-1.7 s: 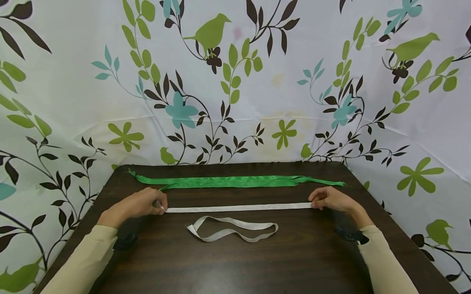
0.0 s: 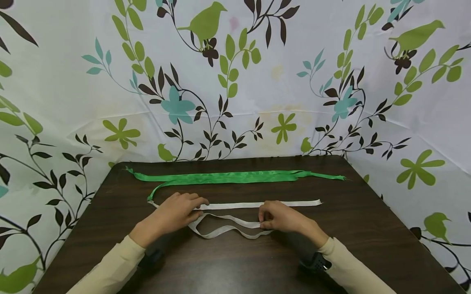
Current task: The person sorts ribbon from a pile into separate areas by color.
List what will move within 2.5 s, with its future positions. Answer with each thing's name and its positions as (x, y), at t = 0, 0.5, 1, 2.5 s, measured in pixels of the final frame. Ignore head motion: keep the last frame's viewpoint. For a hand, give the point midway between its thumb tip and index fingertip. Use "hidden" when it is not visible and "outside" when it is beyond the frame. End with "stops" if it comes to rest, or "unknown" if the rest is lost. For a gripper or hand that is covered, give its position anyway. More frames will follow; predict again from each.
white ribbon: (268, 229) (270, 226) (275, 213) (242, 206)
left hand: (202, 213) (201, 221) (181, 201) (144, 207)
right hand: (259, 229) (259, 223) (273, 209) (331, 206)

